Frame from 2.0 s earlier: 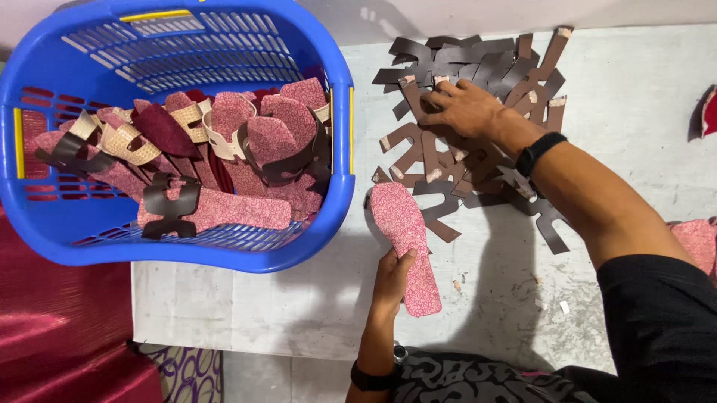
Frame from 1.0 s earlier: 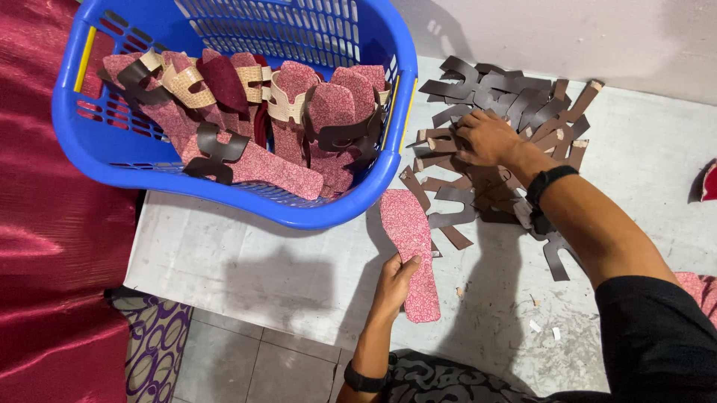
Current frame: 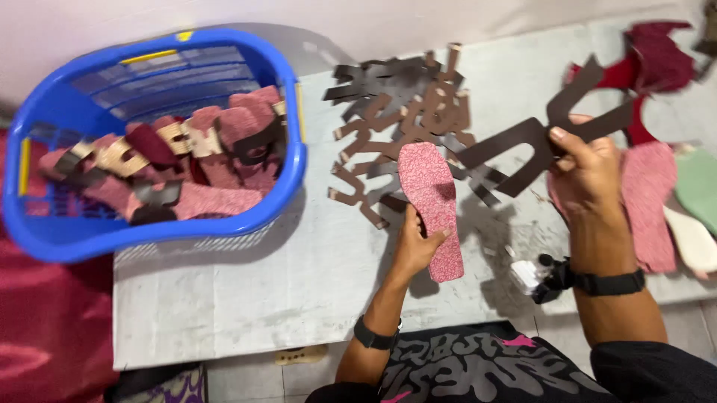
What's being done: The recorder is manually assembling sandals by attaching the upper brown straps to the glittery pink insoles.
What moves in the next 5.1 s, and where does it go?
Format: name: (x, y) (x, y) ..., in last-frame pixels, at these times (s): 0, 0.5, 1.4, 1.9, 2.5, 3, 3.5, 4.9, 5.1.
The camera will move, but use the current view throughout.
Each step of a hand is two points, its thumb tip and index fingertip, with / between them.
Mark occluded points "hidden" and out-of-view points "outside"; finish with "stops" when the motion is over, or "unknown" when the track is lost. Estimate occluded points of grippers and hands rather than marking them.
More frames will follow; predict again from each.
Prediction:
pink glitter insole: (435, 209) (511, 232) (605, 270) (614, 297) (581, 311) (588, 317) (613, 331) (593, 320) (587, 316)
dark brown H-shaped strap: (549, 132) (544, 194) (620, 236) (649, 267) (583, 273) (591, 279) (616, 294) (589, 286) (581, 281)
left hand: (448, 231)/(431, 203) (520, 249)/(507, 223) (588, 249)/(598, 265) (601, 268)/(612, 281) (560, 281)/(556, 306) (566, 290)/(565, 305) (595, 291)/(584, 264) (555, 269)/(539, 247) (549, 264)/(537, 248)
right hand: (558, 133)/(565, 119) (551, 199)/(565, 193) (679, 241)/(682, 230) (702, 263)/outside (599, 278)/(597, 268) (604, 279)/(611, 273) (609, 289)/(624, 280) (600, 286)/(612, 274) (593, 283)/(602, 270)

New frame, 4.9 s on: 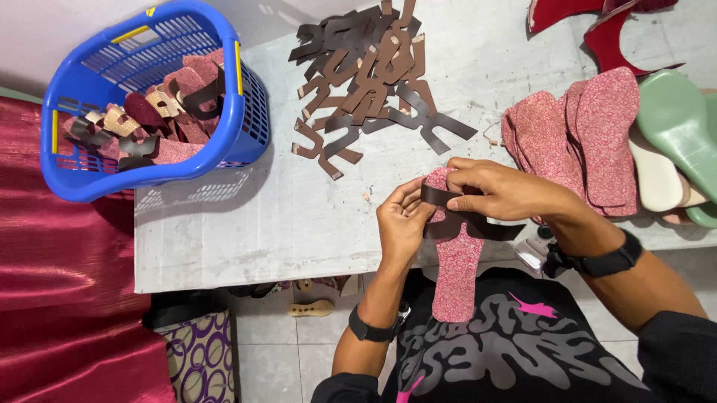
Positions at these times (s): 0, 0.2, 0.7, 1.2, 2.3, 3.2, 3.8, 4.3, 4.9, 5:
pink glitter insole: (457, 245) (456, 243) (434, 183) (446, 190) (445, 209) (425, 271) (433, 268) (440, 268) (438, 249) (440, 247)
dark brown H-shaped strap: (457, 213) (454, 209) (436, 201) (450, 202) (446, 227) (442, 248) (452, 241) (457, 239) (456, 220) (457, 217)
left hand: (435, 199)/(427, 179) (433, 196)/(428, 182) (417, 185)/(409, 178) (419, 196)/(426, 190) (433, 211)/(428, 205) (426, 229)/(418, 201) (423, 223)/(430, 220) (431, 226)/(435, 216) (428, 239)/(418, 209) (432, 234)/(421, 205)
right hand: (450, 207)/(467, 197) (446, 204)/(461, 194) (462, 169)/(468, 151) (488, 172)/(474, 145) (474, 217)/(454, 198) (442, 234)/(445, 226) (459, 223)/(463, 220) (464, 223)/(460, 218) (464, 201)/(462, 198) (464, 200)/(461, 199)

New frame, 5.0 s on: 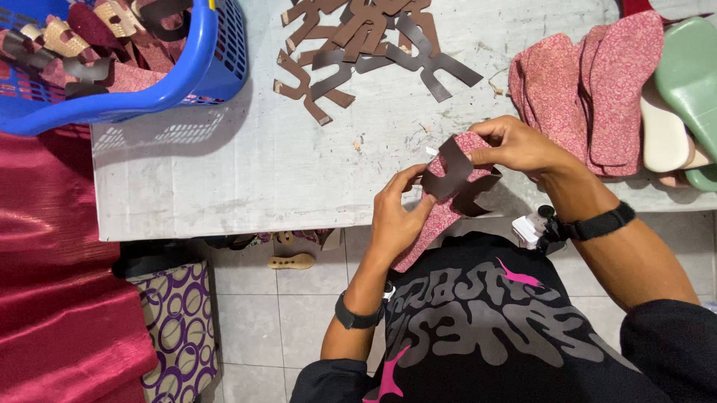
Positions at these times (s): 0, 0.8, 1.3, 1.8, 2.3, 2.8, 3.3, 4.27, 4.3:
pink glitter insole: (440, 210) (450, 196) (455, 186) (414, 185) (358, 171) (333, 145) (325, 154) (349, 156) (352, 157)
dark brown H-shaped strap: (460, 178) (459, 176) (458, 166) (406, 169) (348, 156) (301, 110) (301, 121) (328, 134) (330, 135)
left hand: (433, 196)/(423, 164) (439, 177)/(439, 179) (419, 166)/(437, 154) (383, 133)/(392, 137) (339, 125)/(343, 139) (291, 89)/(300, 101) (288, 101)/(303, 115) (300, 115)/(318, 118) (302, 115)/(321, 117)
right hand: (468, 160)/(465, 159) (462, 151)/(469, 154) (458, 140)/(464, 141) (401, 154)/(404, 131) (354, 125)/(354, 123) (334, 122)/(337, 98) (322, 129)/(326, 105) (349, 128)/(348, 126) (351, 128)/(352, 126)

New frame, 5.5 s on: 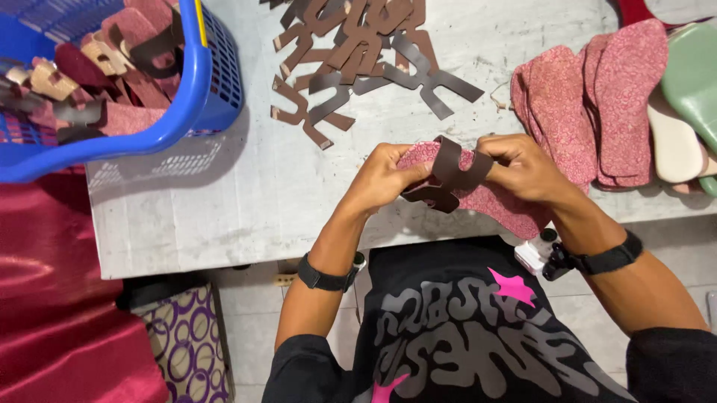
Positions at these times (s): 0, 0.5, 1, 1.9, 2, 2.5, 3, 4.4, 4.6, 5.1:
pink glitter insole: (478, 190) (445, 184) (367, 178) (339, 167) (341, 169) (341, 178) (343, 181) (302, 148) (278, 134) (133, 86)
dark brown H-shaped strap: (447, 178) (408, 171) (327, 165) (300, 148) (302, 150) (303, 160) (305, 163) (268, 130) (239, 119) (83, 86)
left hand: (430, 167)/(439, 164) (392, 160)/(399, 155) (302, 155)/(313, 141) (253, 139)/(264, 146) (259, 140)/(274, 145) (267, 157)/(278, 160) (278, 155)/(287, 158) (209, 127)/(216, 126) (185, 115)/(197, 113) (49, 91)/(55, 76)
right hand: (472, 171)/(482, 175) (429, 160)/(430, 166) (334, 156)/(344, 161) (304, 140)/(309, 148) (302, 142)/(306, 150) (308, 150)/(313, 158) (313, 156)/(316, 167) (273, 120)/(276, 132) (236, 106)/(237, 111) (94, 68)/(93, 61)

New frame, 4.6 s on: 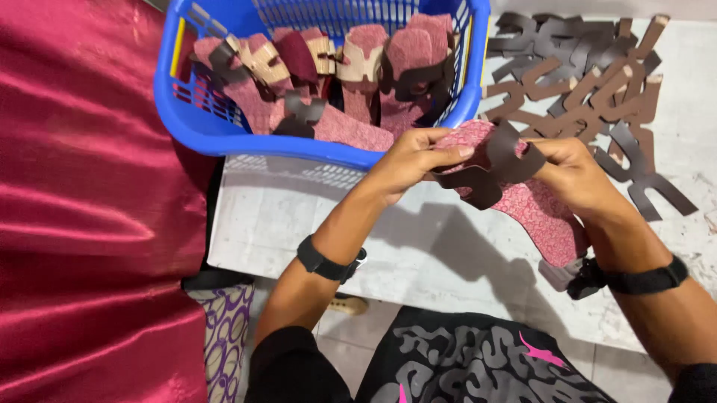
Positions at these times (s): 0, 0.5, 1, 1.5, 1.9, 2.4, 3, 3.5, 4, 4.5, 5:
pink glitter insole: (518, 191) (406, 94) (323, 68) (332, 99) (338, 110) (335, 114) (328, 116) (317, 107) stops
dark brown H-shaped strap: (496, 167) (356, 79) (266, 70) (292, 86) (299, 95) (296, 96) (291, 104) (285, 96) stops
left hand: (463, 150)/(469, 150) (323, 74)/(333, 60) (242, 74)/(246, 62) (273, 89)/(272, 87) (278, 95)/(272, 90) (279, 98)/(267, 92) (270, 104)/(260, 94) (294, 104)/(291, 90) (497, 206)/(498, 207) (697, 248)/(692, 249) outside
right hand: (518, 158)/(502, 159) (404, 71)/(396, 60) (304, 34)/(292, 25) (326, 67)/(325, 64) (331, 80)/(331, 83) (324, 85)/(334, 85) (325, 60)/(319, 53) (554, 114)/(543, 91) outside outside outside

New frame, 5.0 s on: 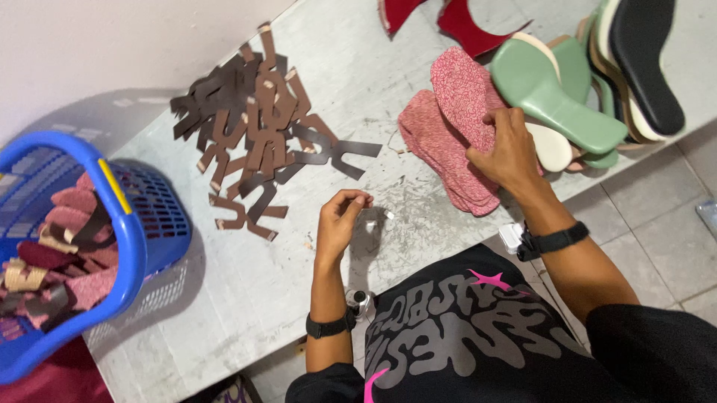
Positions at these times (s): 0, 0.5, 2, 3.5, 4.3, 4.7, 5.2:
pink glitter insole: (476, 112) (320, 196) (205, 231) (211, 256) (212, 251) (218, 255) (232, 253)
dark brown H-shaped strap: hidden hidden hidden hidden hidden (228, 152) (207, 191)
left hand: (362, 199)/(367, 195) (320, 192)/(330, 185) (213, 231)/(218, 220) (217, 258)/(224, 247) (218, 250)/(226, 241) (222, 253)/(230, 242) (231, 248)/(237, 235)
right hand: (472, 151)/(486, 121) (355, 234)/(343, 200) (219, 119)/(202, 101) (228, 158)/(206, 152) (234, 154)/(219, 146) (232, 158)/(229, 153) (213, 188)/(199, 185)

